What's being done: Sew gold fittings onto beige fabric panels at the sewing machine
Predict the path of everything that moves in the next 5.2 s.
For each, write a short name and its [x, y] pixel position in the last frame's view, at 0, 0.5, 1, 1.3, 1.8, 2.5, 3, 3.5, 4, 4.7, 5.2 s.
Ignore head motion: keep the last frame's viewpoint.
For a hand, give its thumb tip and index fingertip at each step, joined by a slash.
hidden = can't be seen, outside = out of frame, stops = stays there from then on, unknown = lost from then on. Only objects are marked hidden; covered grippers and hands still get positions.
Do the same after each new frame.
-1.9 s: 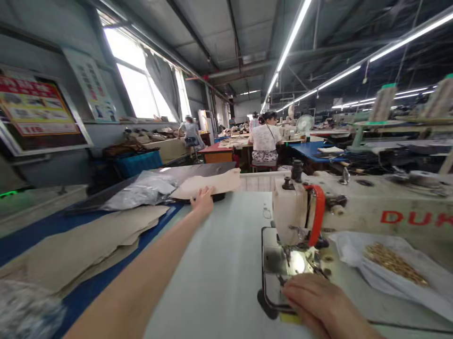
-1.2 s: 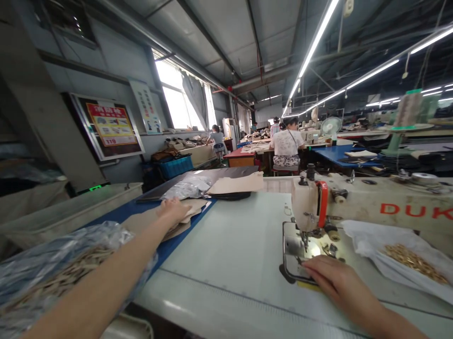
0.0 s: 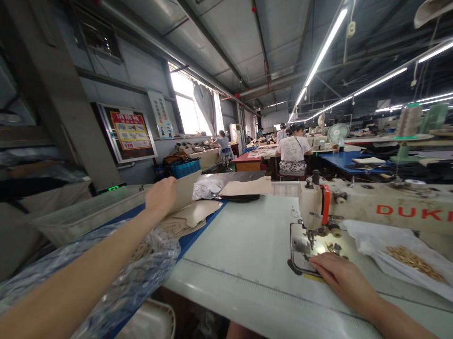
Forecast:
beige fabric panel: [183, 190] [225, 244] [243, 260] [255, 277] [250, 283] [251, 274] [250, 276] [257, 249] stops
small beige fabric strip: hidden hidden hidden hidden hidden [143, 247] [192, 216] [288, 240] [291, 241] [298, 243] [300, 243]
left hand: [178, 186]/[181, 185] [205, 190]/[202, 190] [226, 211]/[224, 211] [213, 238]/[215, 239] [155, 223]/[158, 222] [145, 244]/[143, 253] [192, 223]/[195, 224] [283, 242]/[288, 246] [287, 246]/[288, 238] [297, 241]/[294, 244] [300, 242]/[296, 243]
right hand: [314, 265]/[308, 266] [315, 263]/[309, 266] [315, 261]/[310, 265] [305, 279]/[295, 259] [293, 282]/[283, 257] [298, 262]/[284, 253] [299, 261]/[284, 253] [294, 246]/[290, 247] [297, 244]/[297, 243] [382, 245]/[372, 243] [382, 242]/[388, 248]

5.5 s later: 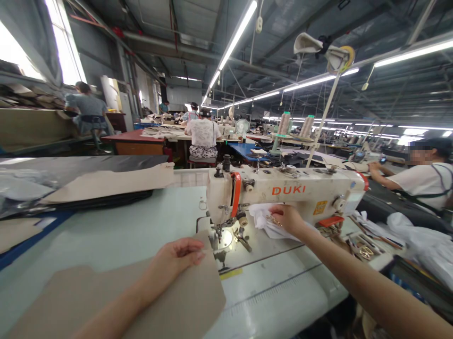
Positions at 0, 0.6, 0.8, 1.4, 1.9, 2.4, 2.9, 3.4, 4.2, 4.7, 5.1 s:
small beige fabric strip: [206, 251] [207, 256] [206, 257] [206, 255] [205, 257] [204, 259] [204, 260] [201, 267] [203, 265] [205, 259] [207, 258]
small gold fitting: [272, 213] [232, 249] [211, 247] [210, 252] [207, 257] [206, 259] [207, 260] [201, 266] [201, 264] [203, 259] [205, 259]
left hand: [205, 252]/[203, 251] [204, 259]/[201, 260] [203, 259]/[202, 260] [207, 255]/[203, 255] [209, 257]/[202, 254] [210, 258]/[202, 258] [210, 260]/[205, 259] [200, 272]/[195, 273] [201, 269]/[197, 264] [205, 260]/[199, 260] [204, 260]/[204, 258]
right hand: [271, 215]/[268, 217] [234, 252]/[233, 250] [213, 257]/[212, 251] [212, 254]/[208, 255] [205, 260]/[206, 253] [204, 258]/[208, 257] [206, 259]/[210, 259] [202, 273]/[208, 265] [211, 265]/[209, 270] [210, 260]/[209, 257] [211, 260]/[210, 264]

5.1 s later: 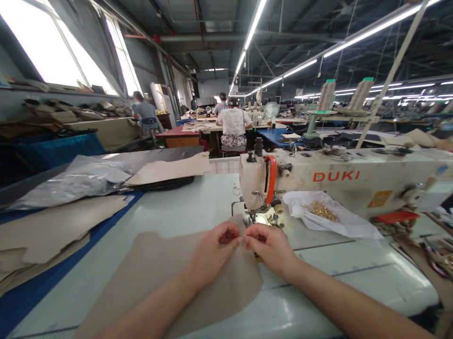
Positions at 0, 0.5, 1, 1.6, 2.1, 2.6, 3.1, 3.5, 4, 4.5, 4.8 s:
beige fabric panel: [180, 281] [180, 281] [180, 281] [172, 309] [174, 306] [174, 306] [174, 306] [174, 306] [177, 297] stops
left hand: [240, 240]/[240, 238] [241, 240]/[242, 242] [232, 241]/[237, 230] [239, 246]/[245, 248] stops
right hand: [247, 240]/[246, 244] [248, 239]/[244, 244] [250, 242]/[248, 243] [247, 244]/[248, 247] [248, 242]/[249, 247] [254, 246]/[251, 250] [253, 248]/[254, 251] [264, 273]/[258, 269] [250, 268]/[249, 268] stops

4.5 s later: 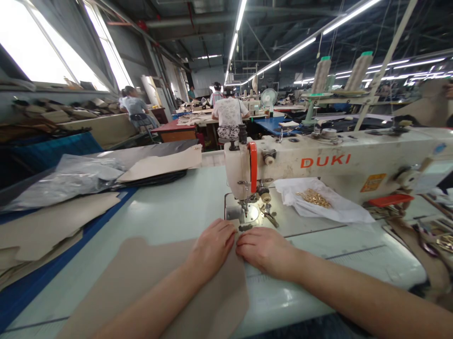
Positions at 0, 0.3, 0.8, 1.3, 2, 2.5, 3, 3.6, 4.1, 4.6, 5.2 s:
beige fabric panel: [167, 285] [168, 286] [165, 290] [181, 265] [188, 254] [189, 261] [186, 263] [187, 260] [189, 257] [180, 274] [98, 296]
small beige fabric strip: [236, 233] [237, 232] [237, 233] [244, 218] [246, 213] [245, 214] [244, 216] [245, 215] [245, 214] [243, 225] hidden
left hand: [235, 232]/[237, 239] [237, 232]/[237, 239] [234, 236]/[241, 237] [243, 222]/[248, 223] [244, 215]/[247, 217] [244, 217]/[249, 217] [242, 220]/[247, 219] [242, 217]/[247, 218] [243, 218]/[247, 218] [238, 225]/[243, 222] [126, 298]/[149, 279]
right hand: [240, 256]/[238, 257] [239, 255]/[239, 257] [239, 248]/[241, 249] [250, 234]/[250, 234] [250, 228]/[249, 227] [251, 228]/[249, 227] [250, 232]/[250, 232] [250, 228]/[250, 229] [250, 228]/[250, 229] [245, 236]/[245, 237] [243, 250]/[233, 246]

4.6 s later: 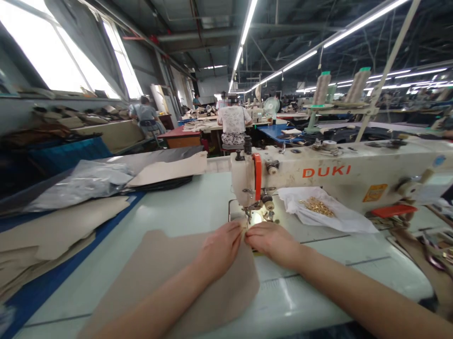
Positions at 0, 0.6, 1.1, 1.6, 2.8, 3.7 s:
beige fabric panel: [183, 279] [109, 297] [163, 146] [161, 169] [137, 174] [137, 174]
beige fabric panel: [60, 224] [60, 224] [60, 224] [60, 224] [4, 244] outside
left hand: [239, 230]/[244, 228] [130, 303]/[151, 284] [157, 157]/[163, 154] [174, 180]/[171, 172] [52, 238]/[42, 243] [156, 296]/[152, 290]
right hand: [246, 242]/[246, 243] [244, 256]/[234, 251] [245, 246]/[235, 248] [246, 247]/[236, 249] [246, 246]/[240, 249] [186, 334]/[186, 292]

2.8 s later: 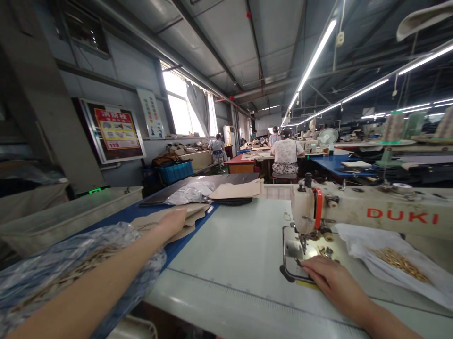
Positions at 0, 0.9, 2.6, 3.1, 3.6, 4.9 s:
beige fabric panel: [173, 215] [221, 315] [239, 284] [260, 252] stops
left hand: [193, 217]/[189, 218] [261, 256]/[254, 257] unknown
right hand: [306, 269]/[299, 271] [272, 293]/[265, 274] [273, 285]/[272, 261] [274, 284]/[272, 261] [275, 281]/[271, 259] [373, 240]/[373, 242]

